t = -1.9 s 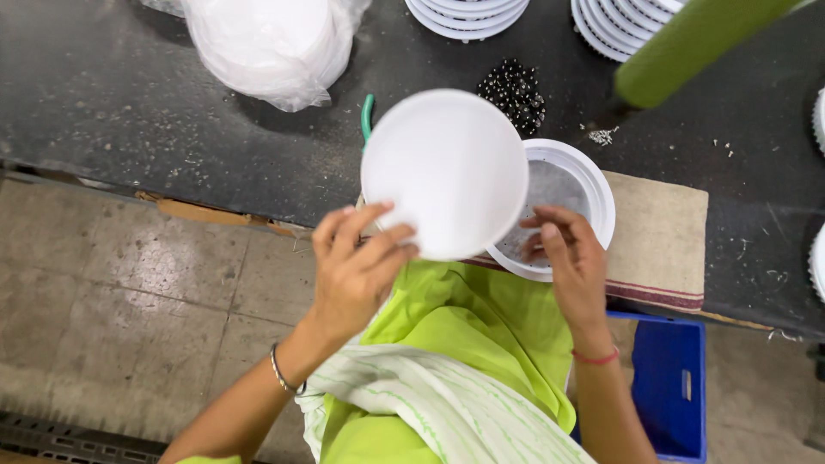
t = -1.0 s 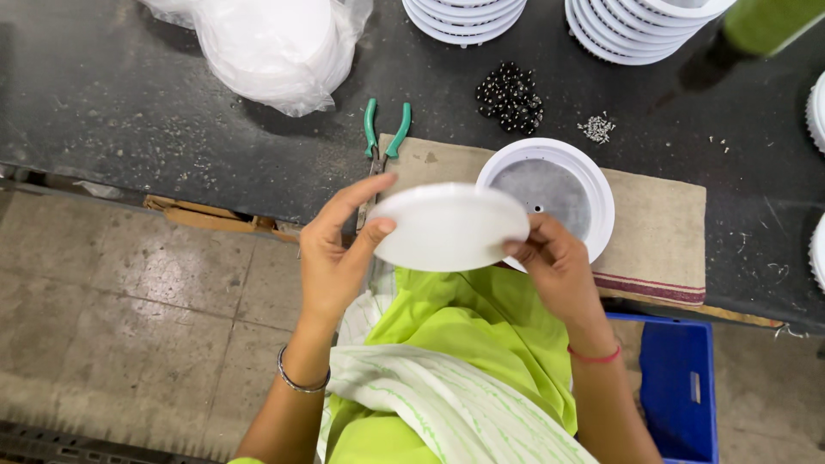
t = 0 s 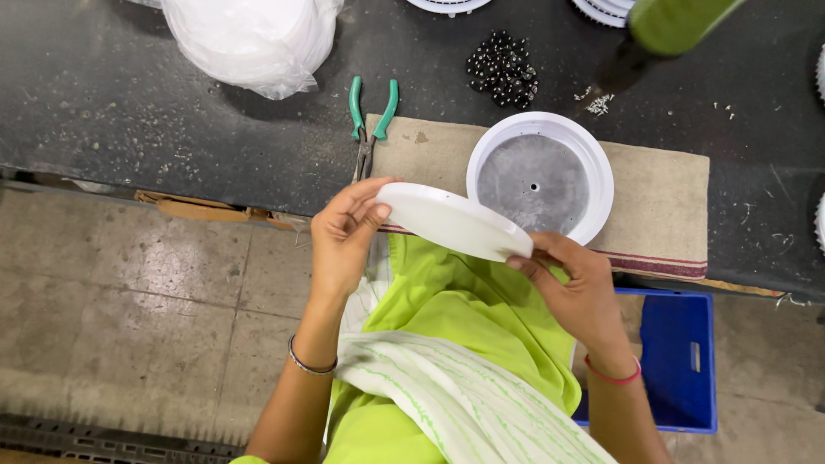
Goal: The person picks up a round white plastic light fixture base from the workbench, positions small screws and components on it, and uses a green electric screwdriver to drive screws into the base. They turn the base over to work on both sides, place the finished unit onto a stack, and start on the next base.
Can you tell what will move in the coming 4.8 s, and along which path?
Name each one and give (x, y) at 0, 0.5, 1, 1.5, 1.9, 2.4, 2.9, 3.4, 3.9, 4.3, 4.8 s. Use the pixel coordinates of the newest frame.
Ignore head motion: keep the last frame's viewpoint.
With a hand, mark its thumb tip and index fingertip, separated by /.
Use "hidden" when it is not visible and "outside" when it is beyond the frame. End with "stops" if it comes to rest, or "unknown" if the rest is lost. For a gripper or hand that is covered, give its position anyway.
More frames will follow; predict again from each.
round white diffuser disc: (454, 222) (485, 225) (540, 196) (542, 182) (540, 181) (537, 182) (500, 193) hidden hidden hidden hidden
round white light fixture base: (539, 183) (539, 183) (539, 183) (539, 183) (539, 183) (540, 181) (506, 191) (532, 214) (524, 220) stops
left hand: (386, 207)/(389, 183) (416, 211)/(421, 182) (484, 193)/(482, 164) (485, 184)/(482, 149) (485, 186)/(489, 148) (492, 156)/(473, 135) (486, 182)/(445, 137) (491, 228)/(516, 208) (488, 247)/(506, 231) stops
right hand: (517, 264)/(516, 244) (547, 257)/(563, 224) (605, 199)/(611, 182) (602, 179)/(612, 161) (596, 183)/(601, 162) (605, 203)/(605, 184) (562, 215)/(589, 166) (546, 235)/(561, 206) (534, 250)/(545, 219) stops

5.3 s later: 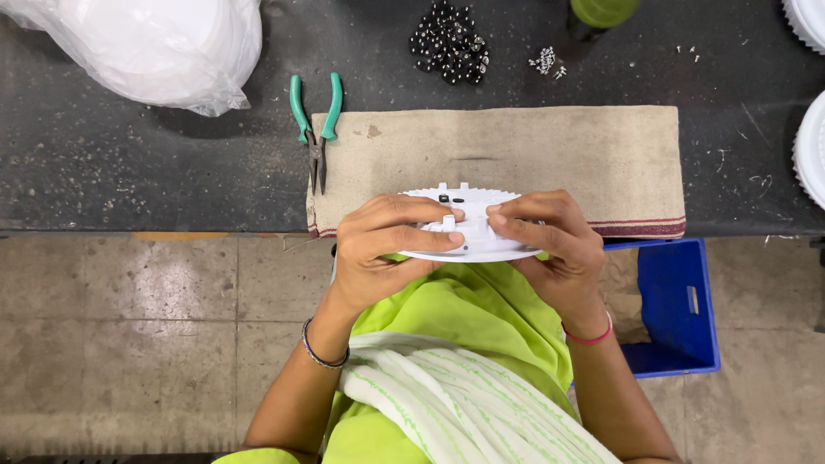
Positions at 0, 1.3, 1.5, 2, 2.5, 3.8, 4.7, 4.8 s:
round white light fixture base: (470, 226) (439, 177) (445, 180) (500, 222) (493, 227) (479, 229) (488, 216) (488, 216)
green electric screwdriver: (598, 15) (598, 15) (598, 15) (598, 15) (598, 15) (598, 15) (598, 15) (581, 2)
small silver screw: hidden hidden hidden hidden (565, 56) (488, 248) (492, 218) (490, 217)
left hand: (444, 259)/(453, 241) (418, 196)/(402, 174) (424, 199)/(411, 176) (465, 244)/(490, 230) (466, 247)/(481, 236) (466, 243)/(459, 199) (465, 237)/(476, 205) (467, 236)/(477, 205)
right hand: (496, 245)/(495, 221) (449, 204)/(511, 159) (469, 199)/(503, 170) (578, 61)/(581, 49) (570, 56)/(574, 47) (530, 265)/(500, 248) (596, 25)/outside outside

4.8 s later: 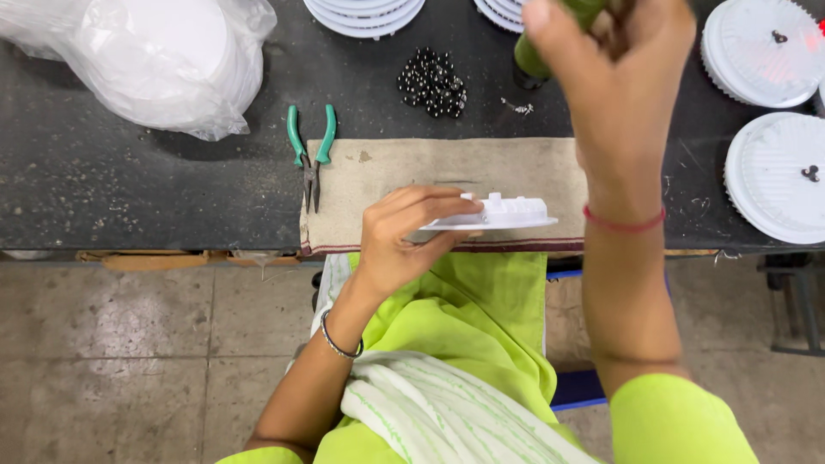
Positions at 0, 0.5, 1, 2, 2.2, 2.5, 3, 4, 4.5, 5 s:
round white diffuser disc: hidden hidden hidden hidden hidden (446, 190) (452, 213) hidden hidden hidden
round white light fixture base: (481, 214) (493, 211) (492, 210) (483, 199) (480, 208) (441, 181) (453, 198) (448, 237) stops
green electric screwdriver: (557, 28) (646, 190) (662, 166) (706, 106) (704, 53) (591, 28) (591, 28) (591, 28) (591, 28) hidden
left hand: (461, 236)/(471, 204) (465, 231)/(480, 202) (471, 229)/(483, 201) (479, 217)/(476, 176) (466, 223)/(464, 186) (405, 193)/(376, 155) (431, 227)/(375, 152) (408, 257)/(434, 238) (422, 254)/(444, 234) (408, 259)/(436, 243)
right hand: (549, 19)/outside (704, 119)/(681, 141) (683, 110)/(672, 143) (619, 86)/(634, 118) (653, 28)/(649, 30) (609, 160)/(592, 111) (495, 226)/(499, 197) (573, 142)/(574, 133) (536, 81)/(537, 75) (531, 78)/(531, 74)

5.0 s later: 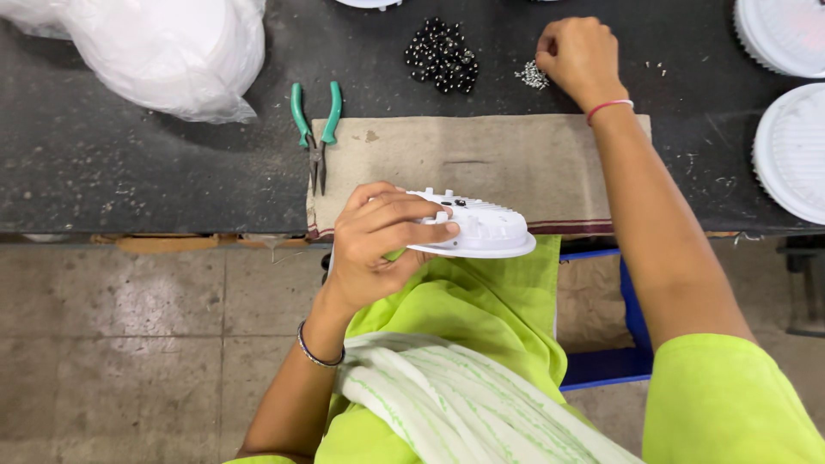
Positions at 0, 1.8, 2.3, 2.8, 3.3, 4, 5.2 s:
round white light fixture base: (460, 227) (478, 237) (475, 219) (470, 207) (481, 207) (484, 208) (480, 201)
green electric screwdriver: hidden hidden hidden hidden (657, 191) (658, 180) (712, 110)
small silver screw: hidden (479, 248) (479, 222) (475, 210) hidden hidden hidden
left hand: (417, 244)/(446, 229) (450, 252)/(473, 232) (452, 234)/(471, 211) (452, 226)/(466, 197) (454, 226)/(474, 198) (452, 229)/(476, 200) (461, 215)/(456, 146)
right hand: (547, 52)/(547, 47) (512, 252)/(490, 240) unknown

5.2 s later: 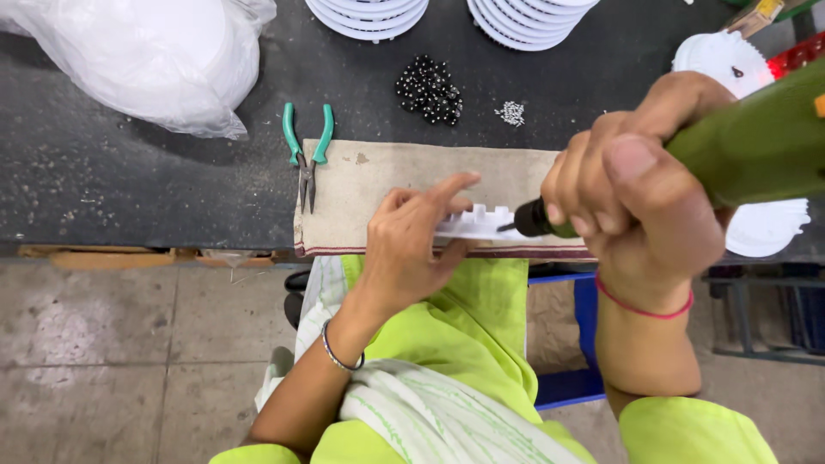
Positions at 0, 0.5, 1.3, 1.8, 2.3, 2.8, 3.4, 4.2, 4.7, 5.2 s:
round white light fixture base: (483, 226) (455, 261) (463, 247) (515, 254) (706, 143) hidden hidden hidden hidden (778, 139)
green electric screwdriver: (715, 161) (626, 107) (552, 38) stops
left hand: (461, 238)/(467, 174) (416, 264)/(434, 237) (396, 243)/(389, 204) (486, 274)/(528, 271) (420, 377)/(431, 365) (437, 325)/(456, 301) (340, 373)/(356, 364) (394, 210)/(383, 185) (370, 227)/(363, 205) (373, 233)/(369, 216)
right hand: (636, 146)/(642, 169) (644, 46)/(633, 80) (611, 74)/(597, 87) (553, 228)/(517, 231) (702, 169)/(761, 148) unknown

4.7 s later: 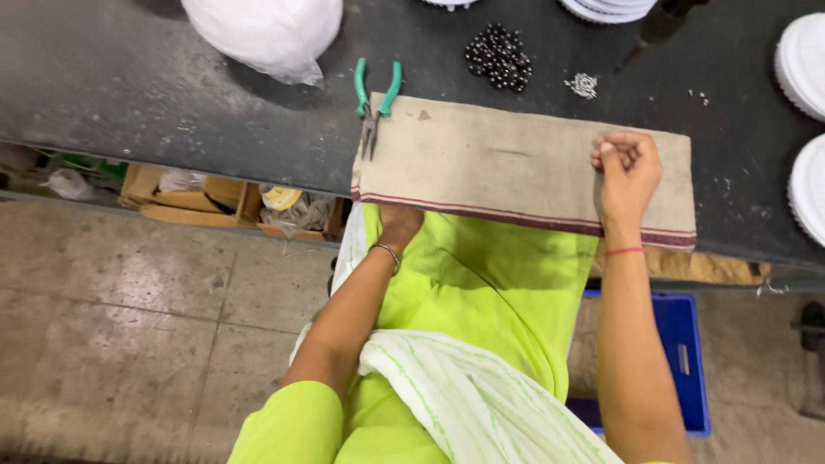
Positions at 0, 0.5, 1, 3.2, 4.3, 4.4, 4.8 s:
round white light fixture base: hidden hidden hidden hidden (514, 158) (518, 161) (536, 172)
left hand: (421, 191)/(417, 169) (424, 196)/(421, 181) (463, 237)/(461, 222) unknown
right hand: (606, 144)/(612, 140) (603, 145)/(605, 141) (601, 147)/(604, 142) (604, 142)/(606, 138) (602, 145)/(607, 136) (594, 147)/(600, 137) (624, 203)/(621, 196)

